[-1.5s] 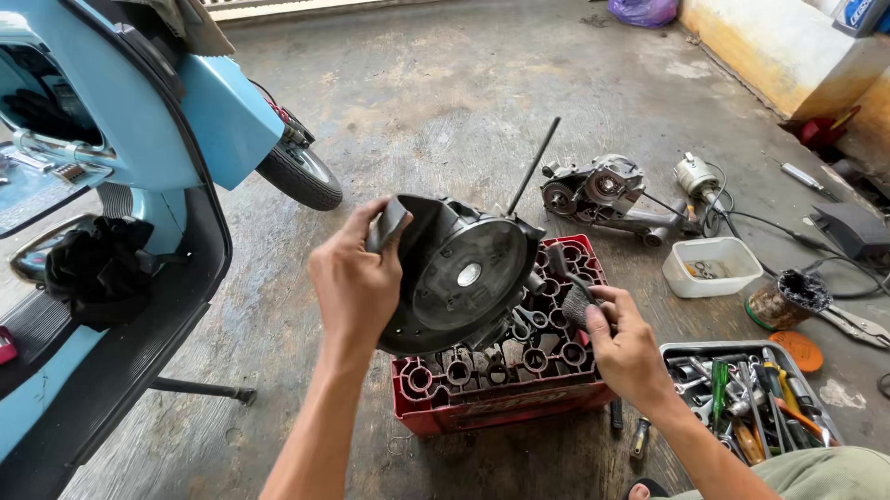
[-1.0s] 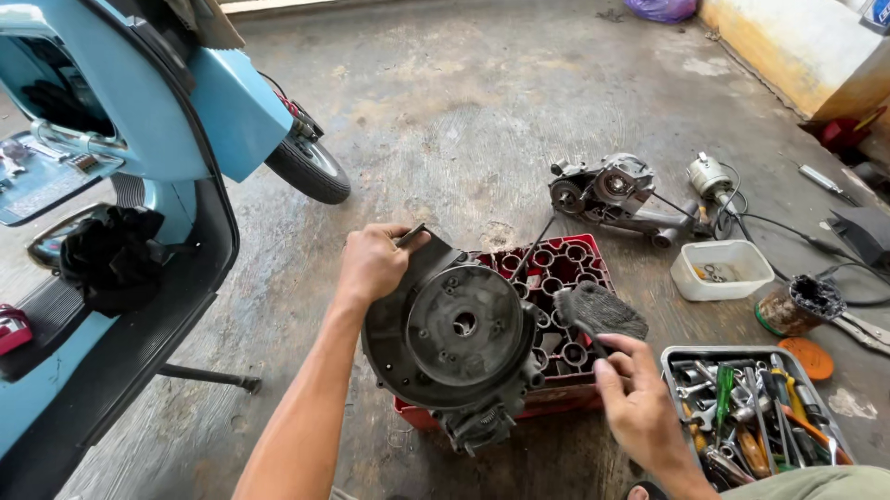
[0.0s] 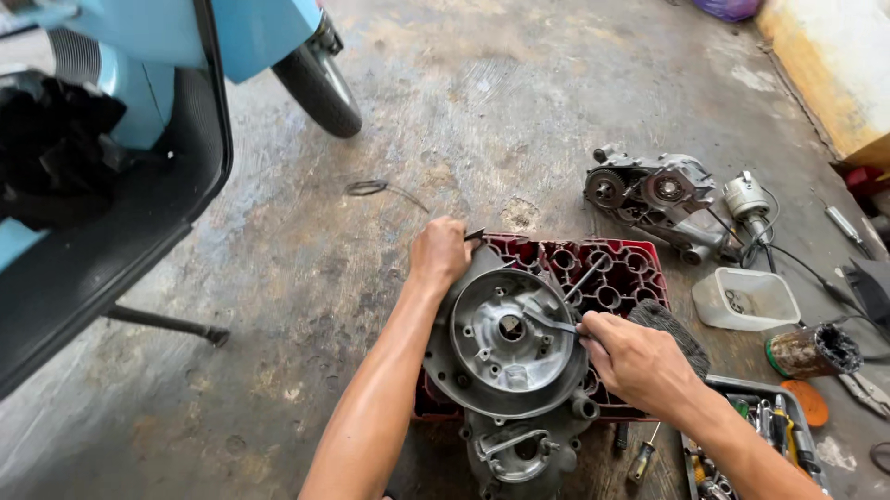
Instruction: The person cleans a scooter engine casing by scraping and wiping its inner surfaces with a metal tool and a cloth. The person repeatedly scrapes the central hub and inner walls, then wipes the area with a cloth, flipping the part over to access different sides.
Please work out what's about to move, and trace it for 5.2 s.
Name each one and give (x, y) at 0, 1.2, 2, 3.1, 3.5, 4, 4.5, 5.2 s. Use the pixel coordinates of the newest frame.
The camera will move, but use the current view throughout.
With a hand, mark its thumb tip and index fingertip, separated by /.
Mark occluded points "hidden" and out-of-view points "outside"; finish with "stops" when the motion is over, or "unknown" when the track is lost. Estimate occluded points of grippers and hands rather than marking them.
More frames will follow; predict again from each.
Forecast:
small wire brush: (562, 326) (545, 313) (538, 315) (551, 311) (536, 307) (540, 296) (526, 298) (539, 280)
left hand: (480, 245)/(460, 253) (469, 294)/(420, 275) (466, 321)/(420, 292) (465, 316)/(422, 287) (466, 316)/(420, 286) (464, 312)/(417, 282) (466, 319)/(424, 284) (469, 320)/(425, 284)
right hand: (585, 345)/(587, 337) (542, 316)/(554, 319) (539, 314)/(547, 318) (569, 316)/(562, 321) (550, 308)/(548, 313) (546, 304)/(551, 306) (533, 306)/(535, 302) (539, 287)/(549, 289)

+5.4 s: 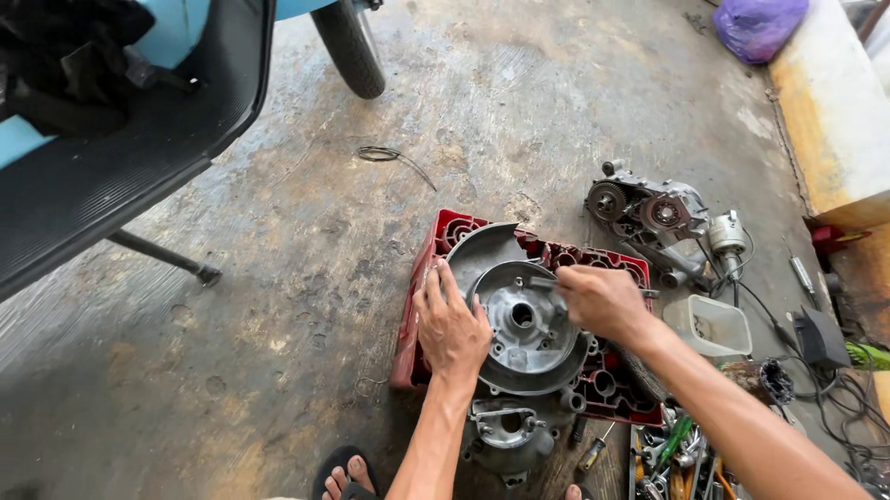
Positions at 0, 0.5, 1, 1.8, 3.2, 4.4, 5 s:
small wire brush: (559, 285) (537, 285) (549, 295) hidden hidden hidden hidden
left hand: (474, 301)/(441, 263) (473, 301)/(443, 264) (472, 291)/(429, 272) (476, 285)/(440, 277) stops
right hand: (560, 290)/(566, 293) (537, 294)/(545, 295) (553, 302)/(556, 300) (519, 290)/(504, 298) (524, 317)/(509, 307) (537, 302)/(508, 285) (528, 315)/(511, 309)

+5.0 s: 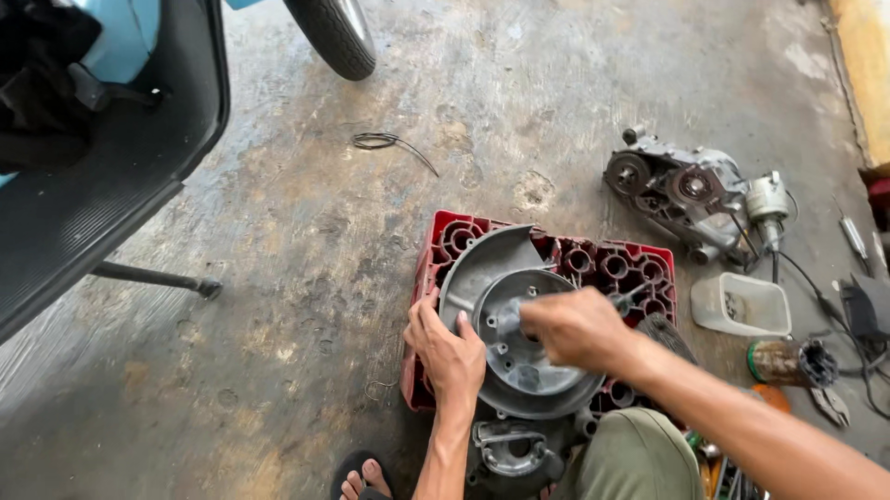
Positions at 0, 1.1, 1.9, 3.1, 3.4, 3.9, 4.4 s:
left hand: (461, 321)/(439, 291) (460, 321)/(435, 293) (459, 318)/(436, 290) (482, 305)/(435, 283) stops
right hand: (534, 326)/(515, 320) (522, 354)/(538, 363) (526, 354)/(541, 363) (532, 364)/(545, 375) (531, 359)/(543, 365) (537, 365)/(555, 373) (543, 360)/(548, 371)

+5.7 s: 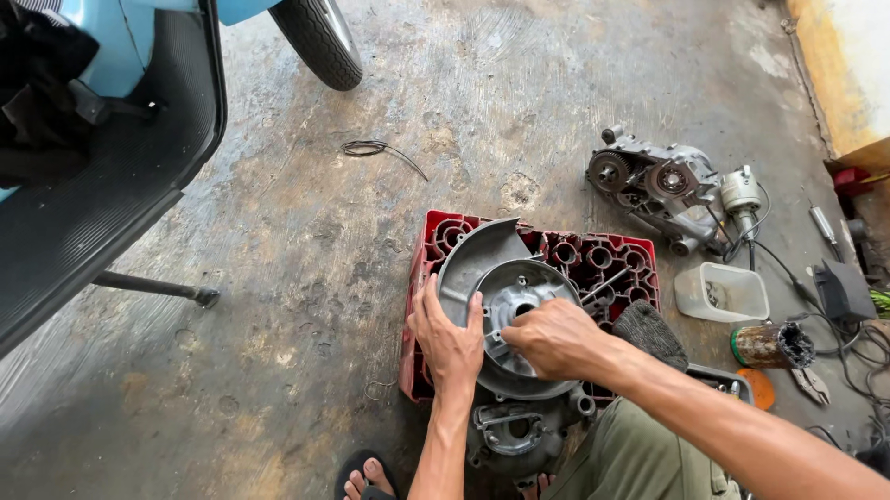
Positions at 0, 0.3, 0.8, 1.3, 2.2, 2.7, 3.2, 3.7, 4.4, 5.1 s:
small wire brush: (506, 336) (510, 332) (527, 342) (539, 340) (560, 355) (565, 353) (579, 334) (581, 303) (595, 313) (596, 314)
right hand: (516, 341)/(519, 347) (525, 335)/(523, 335) (535, 342)/(541, 340) (542, 346)/(550, 347) (557, 363)/(562, 364) (562, 359)/(566, 364) (555, 357)/(566, 361) (549, 346)/(561, 344) (556, 347)/(563, 357) (562, 351)/(575, 351)

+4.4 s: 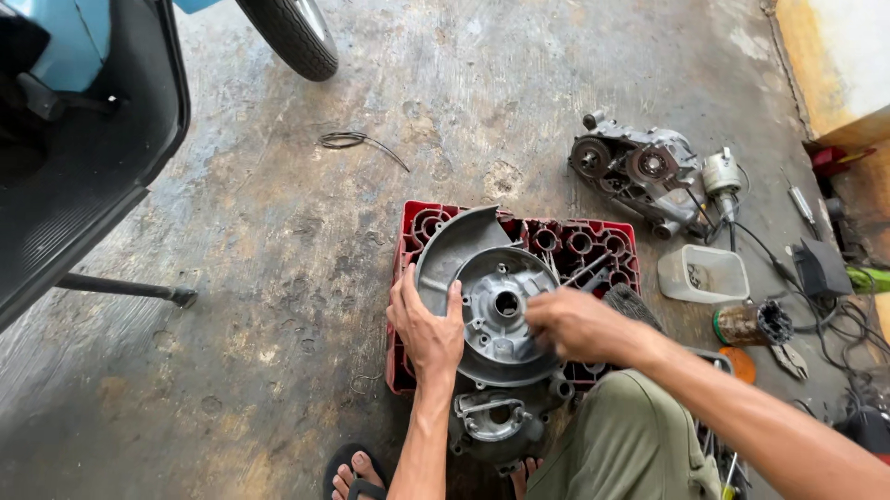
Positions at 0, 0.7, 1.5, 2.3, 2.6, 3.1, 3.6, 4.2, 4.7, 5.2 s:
small wire brush: (573, 299) (574, 300) (586, 285) (575, 277) (569, 271) (551, 305) (572, 302) (550, 276) (552, 282) (555, 299)
right hand: (536, 334)/(542, 344) (542, 337)/(554, 337) (560, 325)/(570, 320) (540, 303)/(547, 305) (578, 276)/(564, 274) (556, 321)/(544, 301) (570, 326)/(571, 319) (549, 293)/(550, 307) (550, 300)/(549, 307) (555, 317)/(556, 322)

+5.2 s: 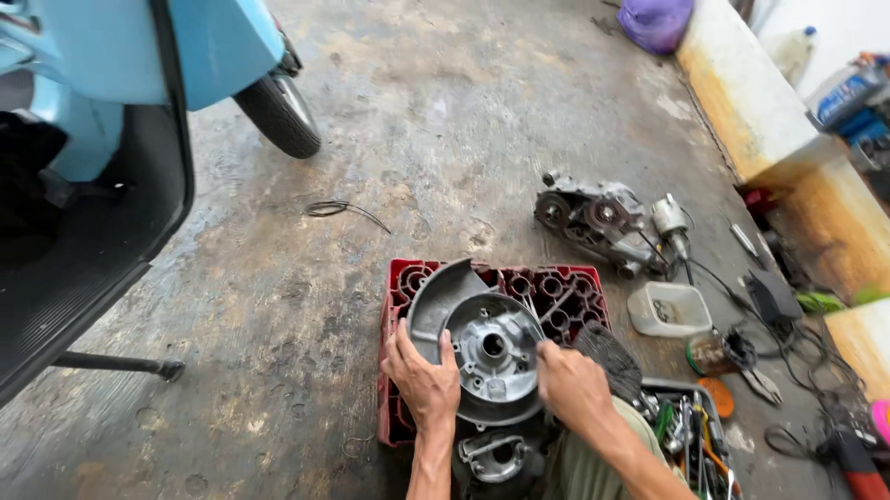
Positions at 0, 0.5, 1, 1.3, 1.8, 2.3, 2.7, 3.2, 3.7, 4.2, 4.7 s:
grey metal engine casing with round housing: (489, 356) (492, 357) (489, 357) (486, 359) (491, 356) (495, 361) (496, 368) (601, 356) (634, 329) (533, 326) (548, 323)
small wire brush: (538, 340) (523, 326) (498, 331) (491, 321) (481, 339) (588, 358) (592, 357) (697, 294) (731, 230) (593, 283) (578, 288)
left hand: (445, 331)/(402, 320) (449, 332)/(404, 320) (422, 344)/(405, 322) (419, 352)/(406, 322) (403, 335)/(406, 320) (434, 286)/(419, 299) (433, 295)/(420, 318) (610, 343)/(568, 301) (619, 382)/(611, 347) (532, 351)/(521, 315) (585, 359)/(572, 326)
right hand: (540, 357)/(541, 362) (527, 329)/(532, 336) (502, 340)/(488, 330) (495, 328)/(484, 321) (491, 342)/(478, 330) (600, 378)/(588, 354) (606, 371)/(594, 360) (667, 290)/(645, 301) (702, 229)/(681, 268) (577, 286)/(568, 295) (534, 330)/(538, 330)

